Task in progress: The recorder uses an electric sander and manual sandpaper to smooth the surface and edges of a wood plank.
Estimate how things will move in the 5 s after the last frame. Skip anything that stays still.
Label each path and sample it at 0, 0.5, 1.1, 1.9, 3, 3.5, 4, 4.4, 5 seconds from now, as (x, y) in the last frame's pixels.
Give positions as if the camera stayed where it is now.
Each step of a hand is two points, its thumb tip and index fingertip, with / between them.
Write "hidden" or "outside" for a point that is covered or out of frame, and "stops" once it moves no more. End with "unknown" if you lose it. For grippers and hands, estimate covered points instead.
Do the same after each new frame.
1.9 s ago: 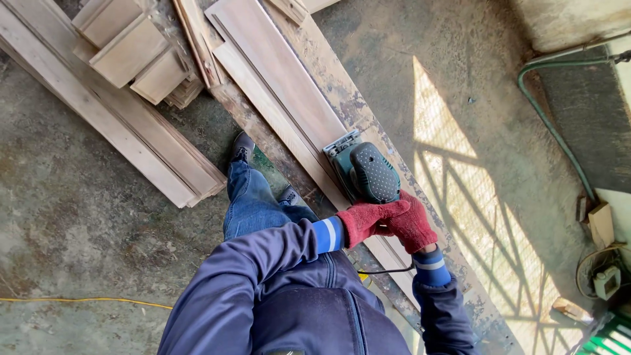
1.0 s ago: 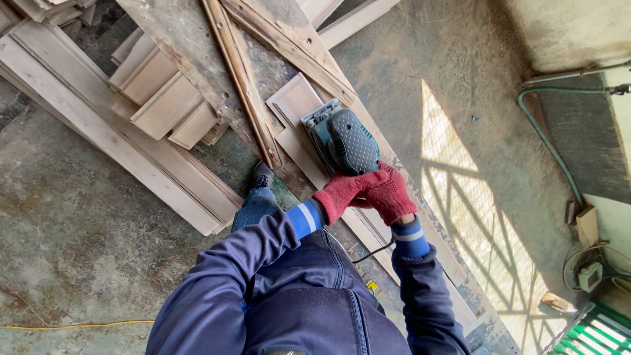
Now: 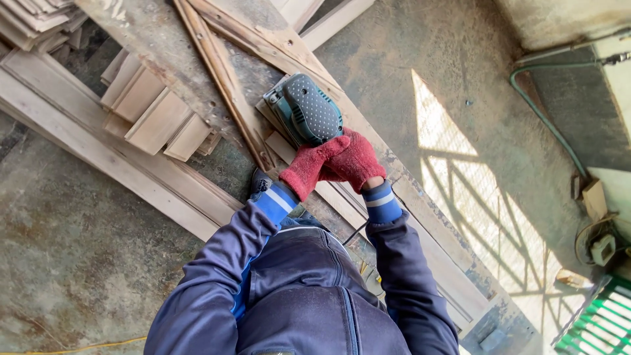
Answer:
teal electric sander: (307, 110) (355, 145) (426, 198) (356, 144) (278, 93) (332, 138) (403, 209) (442, 260) (426, 263)
left hand: (353, 142)/(337, 142) (391, 180)/(376, 175) (457, 245)/(432, 237) (390, 180)/(379, 181) (321, 125)/(318, 128) (367, 178)/(358, 175) (437, 253)/(417, 244) (431, 294)/(414, 286) (313, 221)/(317, 193)
right hand: (335, 141)/(329, 141) (373, 182)/(373, 180) (428, 233)/(428, 235) (372, 173)/(370, 180) (303, 125)/(305, 123) (349, 171)/(350, 172) (417, 245)/(408, 248) (425, 287)/(432, 299) (419, 304)/(428, 293)

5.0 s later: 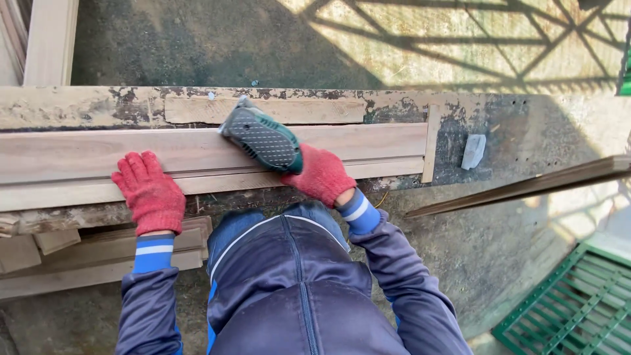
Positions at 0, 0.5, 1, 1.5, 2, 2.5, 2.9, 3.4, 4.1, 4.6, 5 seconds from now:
teal electric sander: (262, 137) (427, 148) (463, 143) (405, 150) (476, 136) (455, 145) (430, 151) (493, 141) (383, 129) (262, 133) (124, 156)
left hand: (168, 176)/(146, 152) (218, 169)/(193, 159) (287, 155)/(245, 143) (281, 157)/(242, 146) (282, 156)/(243, 144) (282, 158)/(243, 146) (278, 159)/(243, 146) (282, 157)/(242, 144) (269, 180)/(247, 161) (205, 226)/(181, 218) (195, 224)/(174, 217)
right hand: (277, 178)/(296, 159) (448, 184)/(454, 168) (498, 171)/(497, 154) (437, 171)/(435, 155) (510, 165)/(511, 149) (488, 170)/(487, 153) (463, 176)/(459, 162) (521, 174)/(526, 157) (412, 160)/(423, 145) (289, 155)/(306, 140) (167, 182)/(183, 168)

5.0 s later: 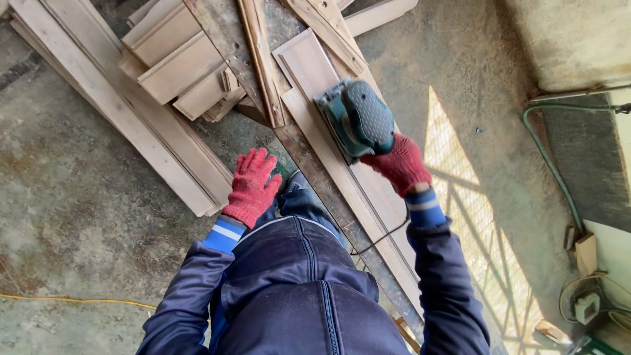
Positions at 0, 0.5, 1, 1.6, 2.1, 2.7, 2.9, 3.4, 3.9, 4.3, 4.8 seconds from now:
teal electric sander: (358, 118) (286, 26) (293, 38) (350, 105) (389, 174) (436, 259) (434, 263) (387, 210) (413, 257) (440, 303) (433, 307)
left hand: (279, 178)/(274, 159) (232, 185)/(222, 167) (246, 170)/(238, 151) (255, 175)/(251, 157) (300, 201)/(301, 182) (310, 205)/(310, 190) (311, 205)/(311, 191) (316, 209)/(317, 193) (337, 224)/(338, 207) stops
right hand: (357, 155)/(372, 159) (297, 77)/(312, 75) (295, 87)/(313, 81) (347, 145)/(358, 151) (379, 209)/(389, 223) (421, 288)/(428, 300) (418, 288)/(425, 297) (379, 246)/(391, 239) (404, 294)/(411, 285) (427, 334)/(435, 338) (419, 338)/(429, 338)

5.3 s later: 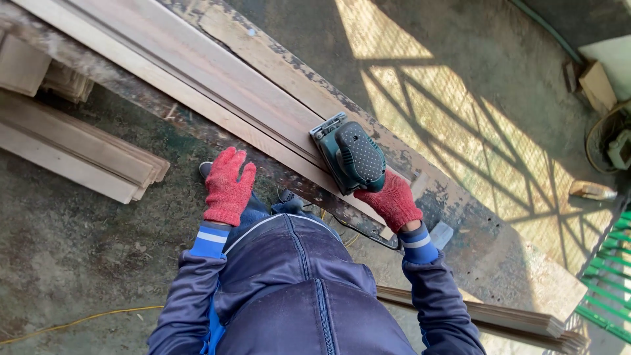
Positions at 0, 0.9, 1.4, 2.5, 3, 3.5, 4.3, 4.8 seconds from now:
teal electric sander: (351, 156) outside outside (219, 53) (298, 82) (278, 119) (430, 214) (361, 168)
left hand: (253, 167)/(244, 153) (181, 136)/(168, 132) (173, 70)/(163, 66) (90, 12)/outside outside (179, 47)/(147, 10) (220, 69)/(198, 33) (243, 70)/(228, 34)
right hand: (345, 187)/(367, 183) (243, 14)/(259, 14) outside (203, 81)/(224, 71) (279, 109)/(295, 111) (289, 155)/(305, 146) (423, 239)/(427, 245) (357, 204)/(372, 201)

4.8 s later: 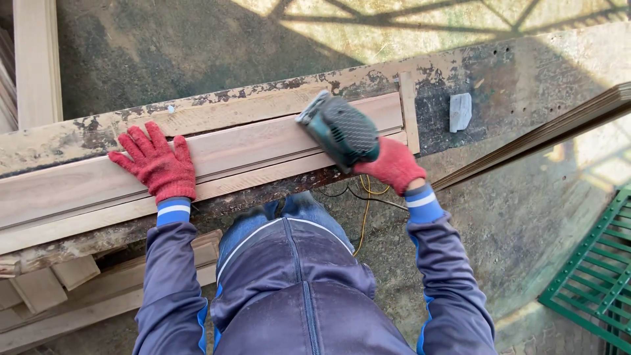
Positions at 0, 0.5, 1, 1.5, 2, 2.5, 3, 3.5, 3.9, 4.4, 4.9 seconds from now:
teal electric sander: (340, 131) (312, 143) (439, 131) (570, 104) (547, 71) stops
light blue sandpaper piece: (460, 111) (460, 111) (460, 111) (460, 111) (460, 111) (457, 83) (254, 126) (259, 124) (395, 84) (397, 92) (385, 89)
left hand: (182, 137)/(148, 120) (180, 139)/(147, 123) (203, 145)/(165, 132) (328, 124)/(299, 111) (314, 140)/(291, 134) (245, 148)/(217, 148) (156, 144)/(116, 132) (156, 134)/(116, 120) (153, 143)/(112, 130) (153, 151)/(114, 137) (148, 151)/(111, 137)
right hand: (355, 170)/(368, 155) (338, 173)/(346, 156) (461, 163)/(470, 152) (581, 129)/(583, 133) (552, 97)/(605, 76) (445, 102)/(450, 88) (245, 157)/(239, 126) (248, 151)/(243, 126) (378, 96)/(389, 76) (382, 103)/(397, 87) (370, 104)/(379, 86)

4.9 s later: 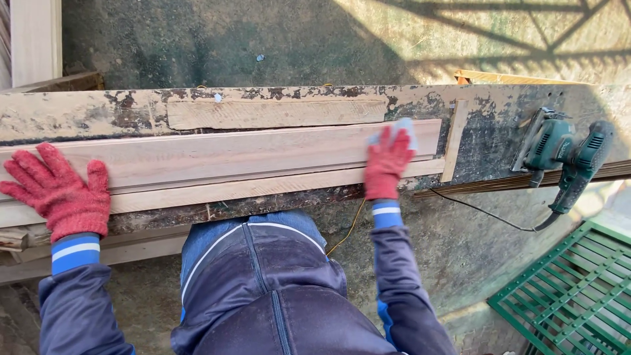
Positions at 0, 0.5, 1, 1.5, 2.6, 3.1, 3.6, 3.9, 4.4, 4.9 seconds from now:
light blue sandpaper piece: (395, 136) (404, 132) (385, 136) (375, 133) (409, 131) (239, 122) (155, 91) (3, 89) (30, 92) (246, 102)
left hand: (97, 162)/(43, 144) (91, 164)/(37, 150) (93, 164)/(36, 149) (87, 164)/(29, 147) (77, 156)/(15, 133) (106, 128)/(73, 103) outside outside outside outside
right hand: (375, 145)/(390, 126) (384, 141)/(401, 123) (364, 150)/(379, 130) (354, 149)/(367, 127) (392, 137)/(410, 122) (199, 151)/(190, 127) (67, 125)/(67, 96) outside outside (177, 113)/(188, 87)

